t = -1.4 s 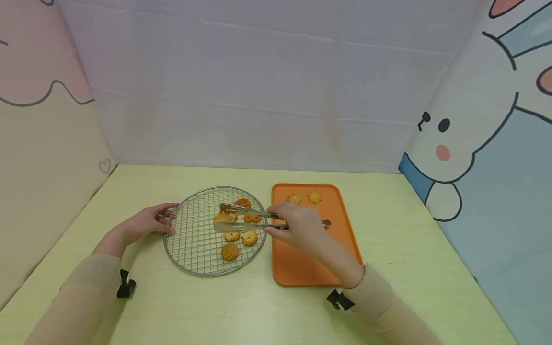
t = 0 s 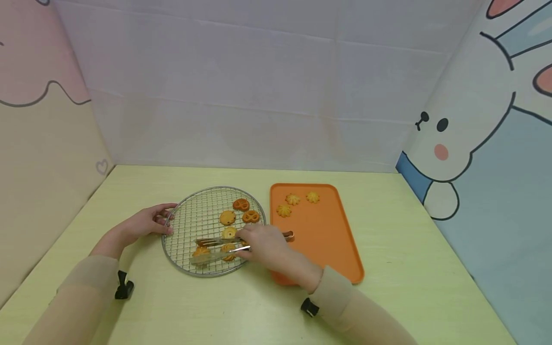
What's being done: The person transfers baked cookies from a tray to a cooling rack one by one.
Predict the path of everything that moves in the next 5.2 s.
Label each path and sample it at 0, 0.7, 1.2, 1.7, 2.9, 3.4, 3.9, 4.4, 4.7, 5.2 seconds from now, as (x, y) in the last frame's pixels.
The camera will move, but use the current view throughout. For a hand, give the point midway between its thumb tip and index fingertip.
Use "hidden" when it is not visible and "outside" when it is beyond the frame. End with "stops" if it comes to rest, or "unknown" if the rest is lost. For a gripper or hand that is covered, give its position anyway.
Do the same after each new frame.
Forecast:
metal tongs: (240, 245) (240, 247) (246, 239) (257, 227) (313, 202) (334, 197) (344, 197) (347, 199) stops
right hand: (234, 247) (234, 248) (241, 239) (251, 229) (304, 204) (326, 200) (337, 199) stops

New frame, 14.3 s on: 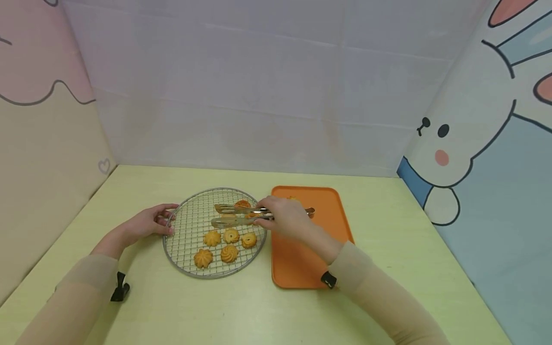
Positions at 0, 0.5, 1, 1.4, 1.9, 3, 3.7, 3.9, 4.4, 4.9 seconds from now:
metal tongs: (261, 215) (287, 202) (308, 201) (316, 206) (322, 210) (322, 213) (322, 213) (322, 213) (323, 212) (316, 207)
yellow flower-shaped cookie: (285, 212) (285, 212) (285, 212) (285, 212) (285, 212) (284, 212) (283, 208) (283, 207) (282, 205) (274, 200)
right hand: (254, 217) (279, 203) (299, 205) (308, 208) (314, 211) (313, 215) (314, 216) (314, 215) (314, 215) (309, 210)

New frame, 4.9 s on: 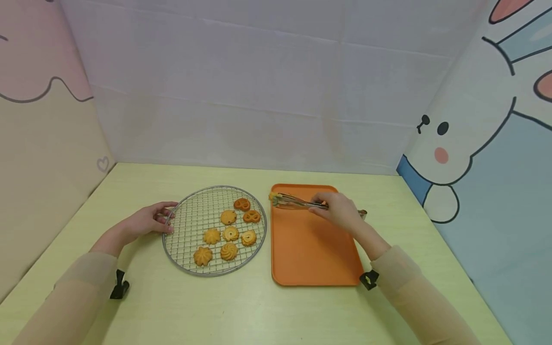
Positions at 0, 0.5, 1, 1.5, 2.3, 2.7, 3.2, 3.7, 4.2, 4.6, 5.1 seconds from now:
metal tongs: (316, 205) (303, 202) (282, 201) (260, 207) (242, 217) (241, 218) (240, 218) (241, 214) (244, 212) (256, 205) (279, 196)
yellow flower-shaped cookie: (275, 197) (258, 192) (236, 194) (216, 203) (202, 217) (201, 219) (199, 220) (199, 219) (206, 218) stops
right hand: (309, 208) (294, 203) (272, 204) (251, 209) (236, 219) (233, 220) (232, 218) (234, 216) (237, 213) (248, 207) (271, 196)

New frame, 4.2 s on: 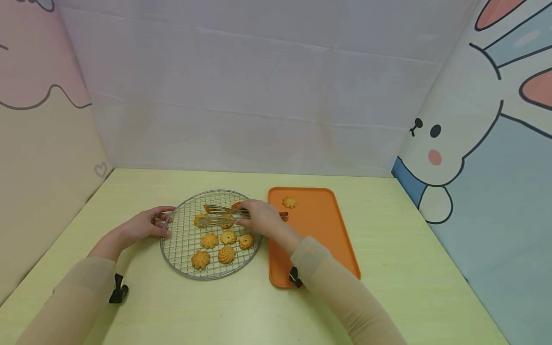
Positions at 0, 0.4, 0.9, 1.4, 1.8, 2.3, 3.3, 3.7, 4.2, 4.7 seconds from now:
metal tongs: (241, 216) (253, 208) (276, 199) (307, 196) (326, 197) (328, 201) (325, 205) (325, 205) (325, 203) (318, 199)
yellow flower-shaped cookie: (290, 202) (290, 202) (290, 202) (290, 202) (290, 202) (290, 202) (291, 202) (291, 201) (289, 197) (280, 194)
right hand: (234, 216) (245, 210) (268, 199) (298, 197) (317, 198) (319, 204) (316, 207) (316, 207) (316, 205) (308, 201)

